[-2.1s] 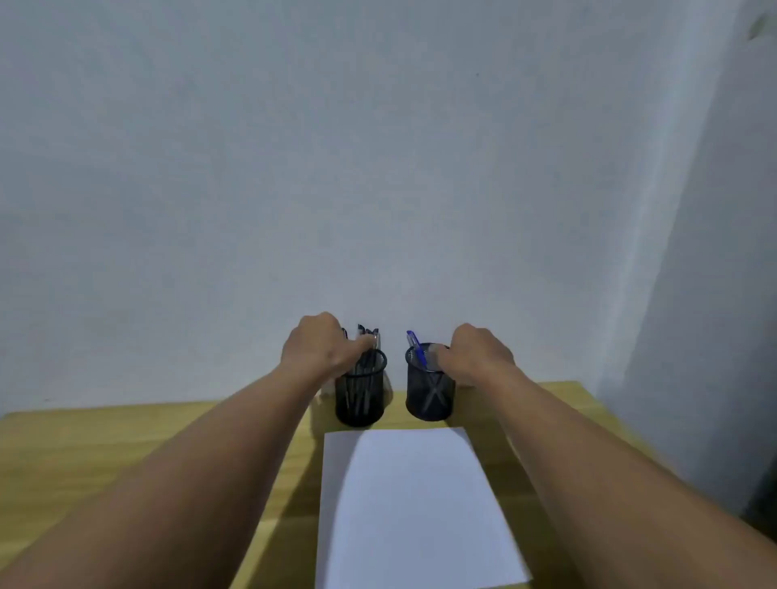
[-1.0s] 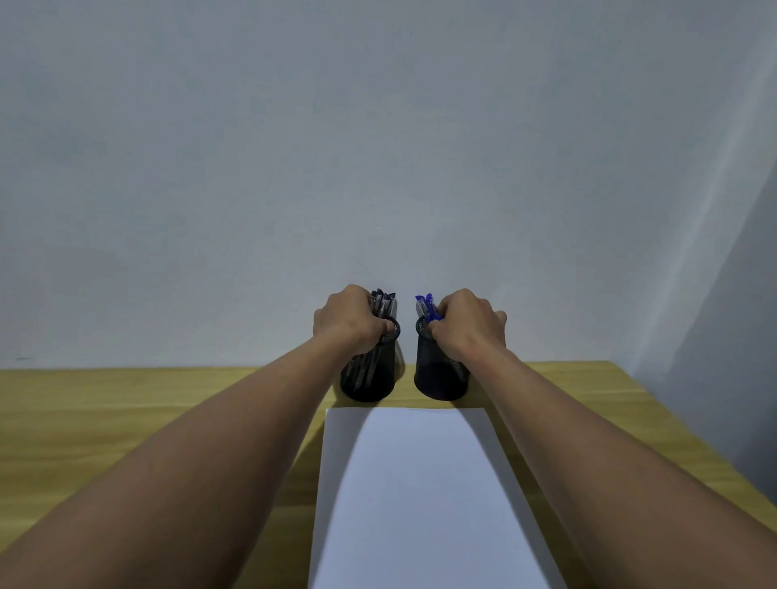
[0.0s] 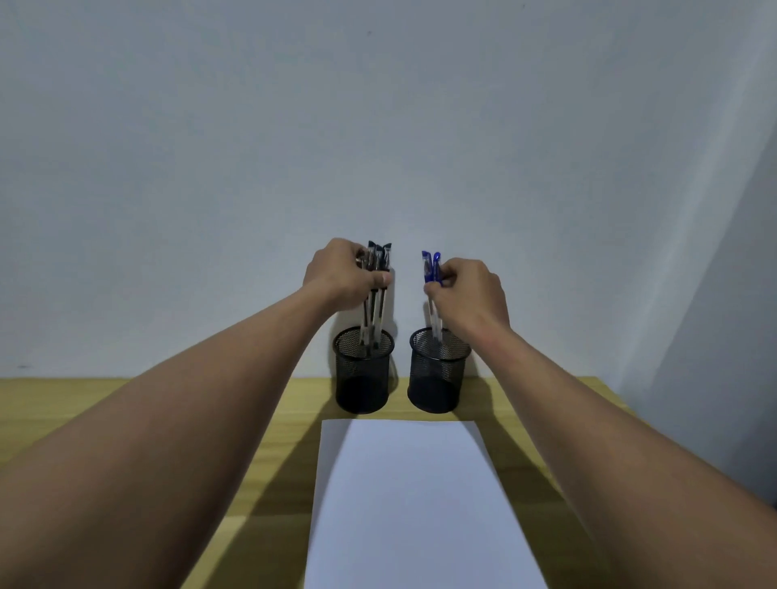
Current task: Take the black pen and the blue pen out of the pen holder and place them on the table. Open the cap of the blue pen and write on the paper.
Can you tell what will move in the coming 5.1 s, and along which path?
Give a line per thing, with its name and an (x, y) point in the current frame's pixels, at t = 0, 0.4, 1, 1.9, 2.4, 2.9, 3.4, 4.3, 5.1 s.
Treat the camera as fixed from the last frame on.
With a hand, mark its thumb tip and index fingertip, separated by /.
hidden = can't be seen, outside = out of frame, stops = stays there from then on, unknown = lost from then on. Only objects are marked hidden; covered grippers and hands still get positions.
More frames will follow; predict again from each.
blue pen: (437, 298) (374, 274) (174, 527) (197, 534) (221, 506) (277, 423) (393, 381) (395, 394) (400, 433)
blue pen: (431, 298) (348, 274) outside outside stops
bunch of black pens: (375, 294) (278, 291) (52, 537) (42, 551) (34, 559) (22, 571) stops
left hand: (395, 275)/(379, 269) (315, 259)/(296, 256) (127, 468)/(100, 477) (160, 450)/(146, 423) (207, 460)/(244, 443) (234, 413)/(246, 410) (314, 397)/(320, 383) (319, 397)/(325, 398) (324, 418)/(328, 414)
right hand: (431, 282)/(429, 283) (365, 256)/(369, 260) (156, 495)/(170, 492) (180, 511)/(201, 502) (214, 501)/(224, 489) (267, 400)/(265, 428) (356, 379)/(351, 389) (349, 390)/(349, 403) (367, 429)/(357, 431)

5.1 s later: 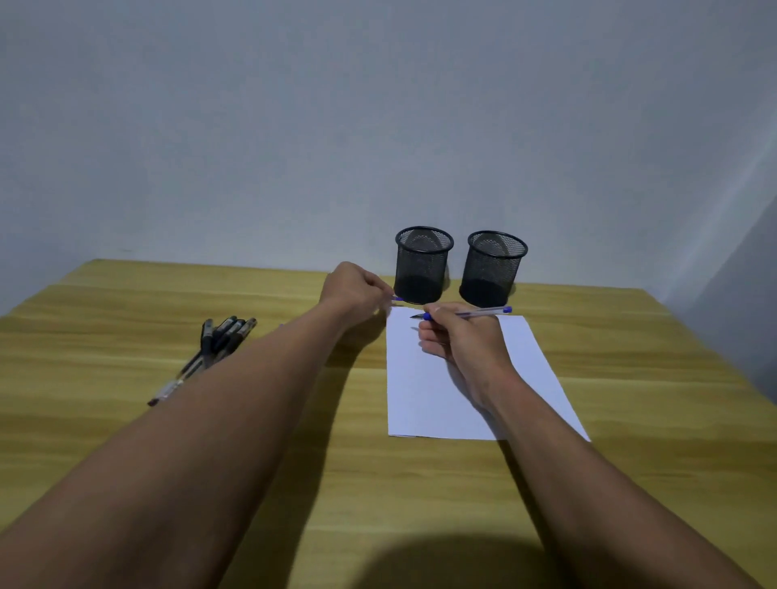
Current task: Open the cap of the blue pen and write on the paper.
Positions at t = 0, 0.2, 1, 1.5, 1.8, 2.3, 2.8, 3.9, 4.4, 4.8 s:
blue pen: (461, 313) (471, 317) (450, 292) (441, 297) (443, 301) (449, 301) (459, 289) (491, 273) (492, 274) (474, 272)
blue pen cap: (396, 298) (399, 304) (392, 307) (392, 307) (392, 307) (392, 307) (392, 307) (427, 277) (436, 268) hidden
left hand: (388, 303)/(393, 299) (392, 304)/(397, 303) (404, 352)/(394, 332) (399, 351)/(394, 326) (402, 351)/(394, 324) (403, 351)/(395, 324) (402, 351)/(395, 329) (413, 281)/(416, 275) (424, 275)/(422, 264) (410, 266)/(410, 258)
right hand: (432, 308)/(424, 309) (439, 311)/(430, 316) (424, 305)/(423, 316) (412, 306)/(417, 319) (414, 317)/(421, 323) (425, 316)/(427, 326) (433, 298)/(433, 306) (458, 272)/(459, 271) (458, 271)/(451, 270) (480, 270)/(471, 269)

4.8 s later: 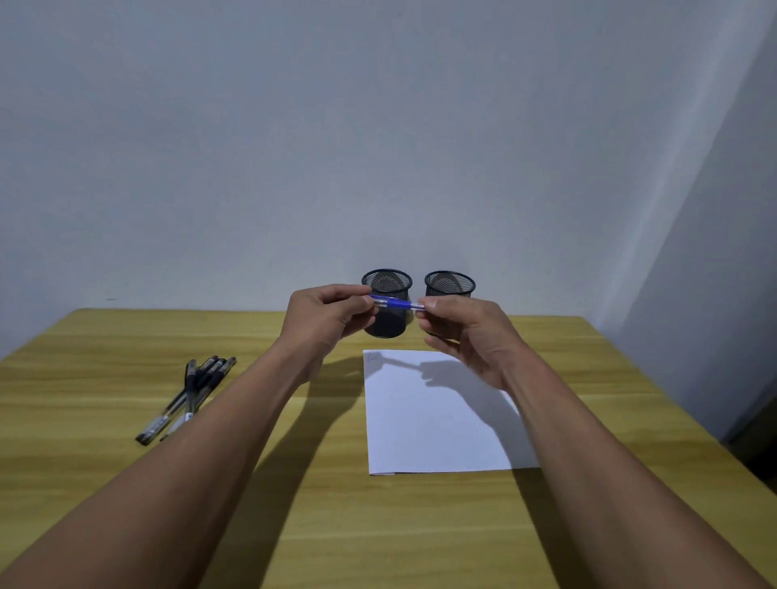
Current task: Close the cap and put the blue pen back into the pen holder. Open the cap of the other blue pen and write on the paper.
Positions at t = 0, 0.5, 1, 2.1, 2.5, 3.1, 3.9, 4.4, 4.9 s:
blue pen: (419, 307) (480, 278) (464, 260) (458, 292) stops
blue pen: (246, 394) (246, 394) (246, 394) (246, 394) (237, 399) (311, 311) (402, 320) (391, 322) (397, 317)
left hand: (369, 304)/(369, 297) (450, 301)/(444, 306) (461, 310)/(442, 298) (315, 375)/(303, 351) (242, 420)/(244, 416) (285, 315)/(259, 287) (362, 323)/(362, 322) (352, 321)/(353, 320) (362, 322)/(363, 318)
right hand: (425, 305)/(419, 304) (478, 269)/(476, 272) (463, 254)/(465, 255) (340, 337)/(333, 322) (260, 390)/(242, 394) (318, 316)/(321, 315) (379, 314)/(380, 318) (373, 314)/(374, 319) (382, 312)/(382, 316)

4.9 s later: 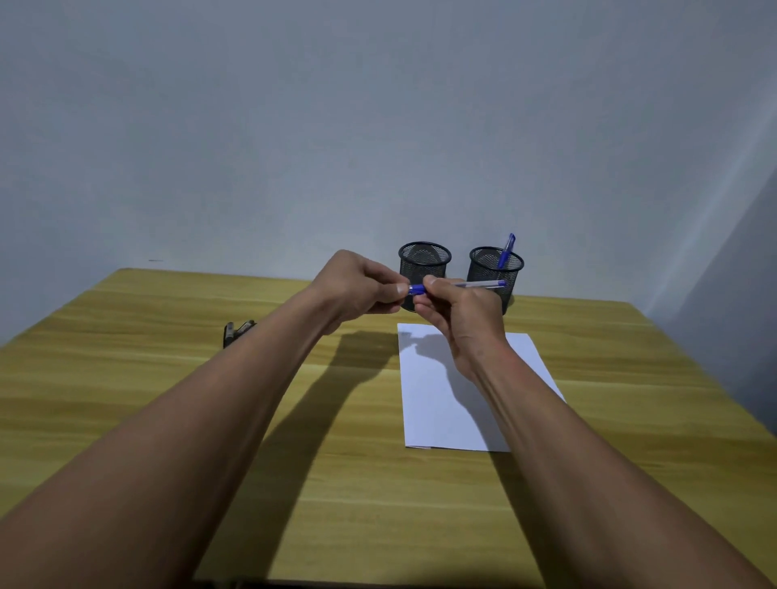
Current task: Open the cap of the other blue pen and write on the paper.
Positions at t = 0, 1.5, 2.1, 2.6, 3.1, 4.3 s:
blue pen: (454, 287) (454, 319) (443, 323) (446, 323) (451, 322) (472, 296)
blue pen cap: hidden (401, 322) (398, 323) (398, 323) (398, 323) (398, 306)
left hand: (403, 293)/(403, 290) (402, 341)/(393, 327) (403, 363)/(396, 343) (403, 364)/(396, 345) (403, 364)/(396, 344) (384, 304)/(389, 304)
right hand: (423, 284)/(424, 289) (436, 312)/(428, 325) (418, 329)/(421, 337) (421, 334)/(425, 340) (428, 327)/(430, 337) (452, 292)/(446, 295)

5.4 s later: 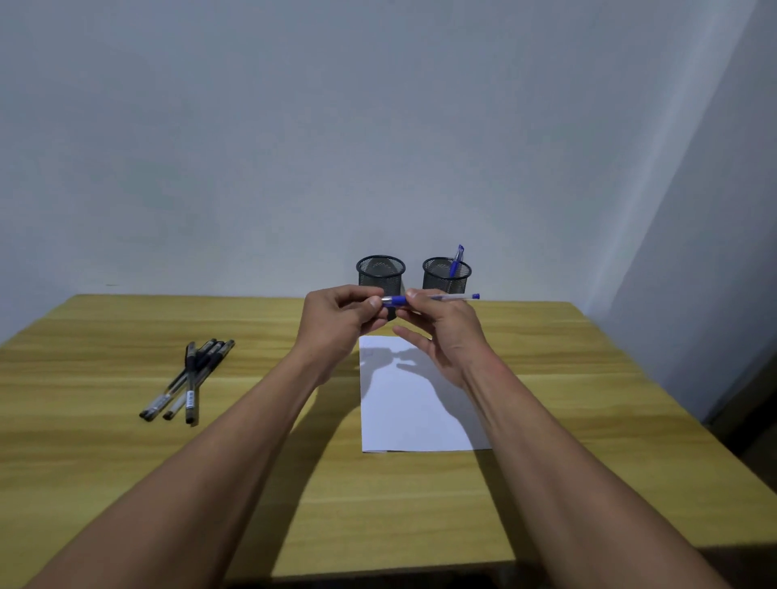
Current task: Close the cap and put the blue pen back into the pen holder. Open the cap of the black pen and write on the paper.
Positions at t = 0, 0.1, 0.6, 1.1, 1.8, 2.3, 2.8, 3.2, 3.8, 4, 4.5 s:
blue pen: (427, 299) (426, 297) (439, 296) (481, 217) (454, 276) stops
black pen: (191, 383) (191, 383) (191, 383) (191, 383) (191, 383) (191, 383) (191, 383) (187, 386) (317, 277) (366, 284) (420, 293)
left hand: (375, 305)/(379, 299) (374, 301)/(379, 296) (392, 275)/(396, 273) (450, 300)/(428, 293) (455, 299)/(434, 296) (336, 333)/(328, 319) (195, 406)/(175, 397) (161, 402)/(164, 397) (280, 316)/(272, 314) (317, 314)/(324, 314) (345, 305)/(347, 308)
right hand: (403, 294)/(403, 297) (402, 293)/(402, 292) (440, 294)/(428, 292) (483, 225)/(482, 212) (471, 248)/(463, 239) (368, 300)/(360, 293) (213, 374)/(187, 362) (193, 381)/(183, 383) (307, 290)/(299, 293) (347, 296)/(343, 296) (398, 293)/(394, 301)

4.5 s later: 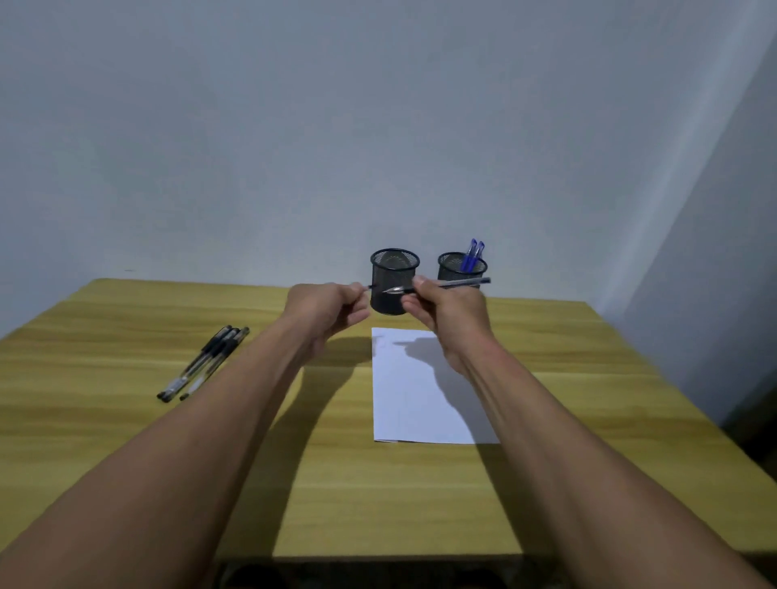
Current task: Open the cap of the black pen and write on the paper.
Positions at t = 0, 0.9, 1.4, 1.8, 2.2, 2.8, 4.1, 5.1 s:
black pen: (437, 285) (428, 328) (421, 330) (412, 334) (416, 335) (424, 335) (434, 294) (430, 279)
black pen cap: (365, 288) (372, 318) (371, 328) (371, 328) (371, 328) (371, 328) (377, 303) (388, 281)
left hand: (361, 295)/(363, 298) (364, 311)/(365, 309) (372, 366)/(367, 347) (371, 365)/(368, 345) (371, 365)/(369, 346) (371, 365)/(369, 345) (366, 297)/(373, 298) (372, 278)/(383, 282)
right hand: (414, 285)/(411, 292) (408, 321)/(406, 334) (397, 337)/(399, 340) (386, 339)/(390, 349) (391, 342)/(394, 351) (402, 343)/(403, 353) (413, 291)/(413, 290) (433, 278)/(437, 275)

